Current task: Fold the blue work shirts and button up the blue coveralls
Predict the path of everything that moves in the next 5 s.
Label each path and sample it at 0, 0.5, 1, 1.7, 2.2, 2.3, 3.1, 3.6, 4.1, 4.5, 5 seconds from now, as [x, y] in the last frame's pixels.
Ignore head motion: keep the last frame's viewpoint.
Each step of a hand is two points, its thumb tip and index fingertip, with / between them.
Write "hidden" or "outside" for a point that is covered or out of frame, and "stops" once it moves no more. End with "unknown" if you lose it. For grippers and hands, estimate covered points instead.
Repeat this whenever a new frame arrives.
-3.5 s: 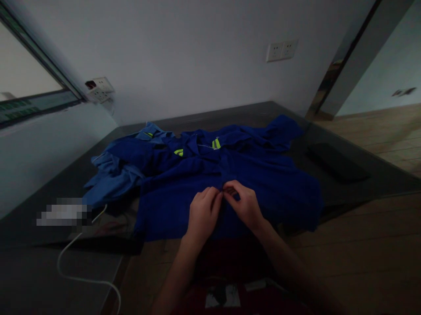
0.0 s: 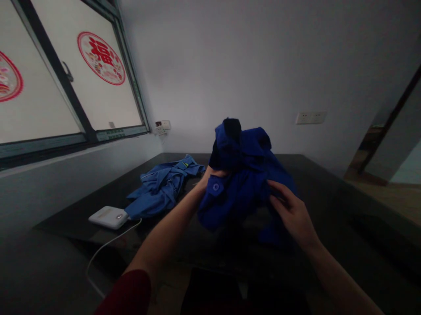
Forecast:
dark blue work jacket with reflective stripes: [245, 179] [163, 142] [165, 171] stops
left hand: [231, 162]/[227, 149] [170, 152]/[170, 139] [184, 180]/[185, 176] [250, 211]/[248, 216] [250, 218]/[249, 221] stops
right hand: [269, 196]/[264, 184] [258, 221]/[252, 222] [255, 220]/[250, 221] [248, 199]/[249, 206] [246, 203]/[246, 209] stops

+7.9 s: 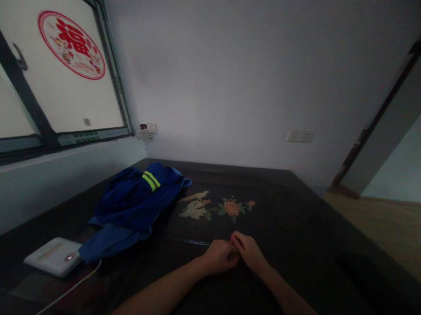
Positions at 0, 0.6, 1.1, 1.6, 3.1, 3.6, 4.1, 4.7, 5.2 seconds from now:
dark blue work jacket with reflective stripes: [139, 196] [139, 196] [139, 196] [142, 192] [201, 201] [211, 210] [226, 284] [225, 279] [219, 243]
left hand: [236, 255]/[234, 259] [238, 253]/[237, 254] [221, 236]/[223, 236] [140, 202]/[140, 188] [194, 134]/[191, 132] [184, 149]/[182, 152] unknown
right hand: [232, 234]/[233, 243] [234, 233]/[233, 239] [233, 240]/[232, 245] [247, 257]/[245, 261] [231, 227]/[241, 198] [294, 208]/[284, 207] outside [256, 244]/[255, 230] [354, 225]/[341, 217]

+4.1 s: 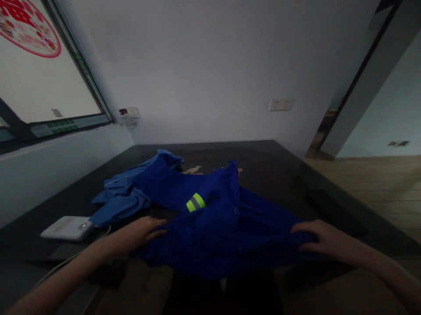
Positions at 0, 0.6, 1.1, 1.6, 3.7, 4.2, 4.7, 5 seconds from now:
dark blue work jacket with reflective stripes: [217, 223] [218, 224] [209, 196] [218, 204] [230, 208] [213, 206] [215, 210] [221, 198]
right hand: [297, 244]/[291, 237] [241, 197]/[241, 188] [313, 167]/[305, 164] [303, 187]/[301, 186] unknown

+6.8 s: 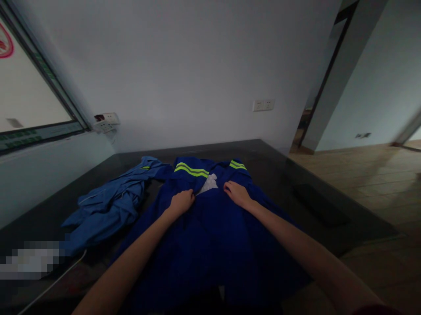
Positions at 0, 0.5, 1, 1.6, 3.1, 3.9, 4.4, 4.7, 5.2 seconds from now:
left hand: [193, 196]/[192, 199] [195, 213]/[191, 215] [206, 190]/[206, 188] [207, 195]/[204, 196] [212, 192]/[211, 190] [211, 182]/[212, 182] [214, 186]/[215, 186] stops
right hand: [226, 191]/[225, 192] [230, 203]/[228, 205] [233, 169]/[232, 172] [225, 178]/[229, 173] [222, 193]/[221, 187] [219, 178]/[216, 176] [221, 187]/[219, 183] stops

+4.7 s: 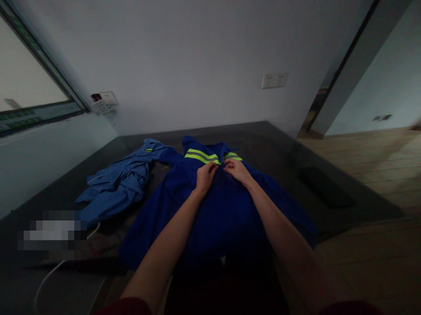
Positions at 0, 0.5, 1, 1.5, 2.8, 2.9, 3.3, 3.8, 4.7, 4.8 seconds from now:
left hand: [217, 167]/[219, 167] [218, 168]/[219, 168] [218, 169]/[219, 169] [217, 169]/[220, 167] [216, 167]/[216, 171] [216, 167]/[216, 171] [218, 168]/[218, 169] [214, 163]/[214, 165] [206, 197]/[201, 196] [206, 195]/[199, 192]
right hand: [224, 169]/[222, 165] [222, 166]/[222, 167] [222, 169]/[221, 168] [223, 169]/[221, 168] [221, 169]/[222, 170] [220, 167]/[222, 169] [220, 165]/[222, 167] [234, 154]/[235, 156] [228, 195]/[233, 191] [228, 194]/[232, 190]

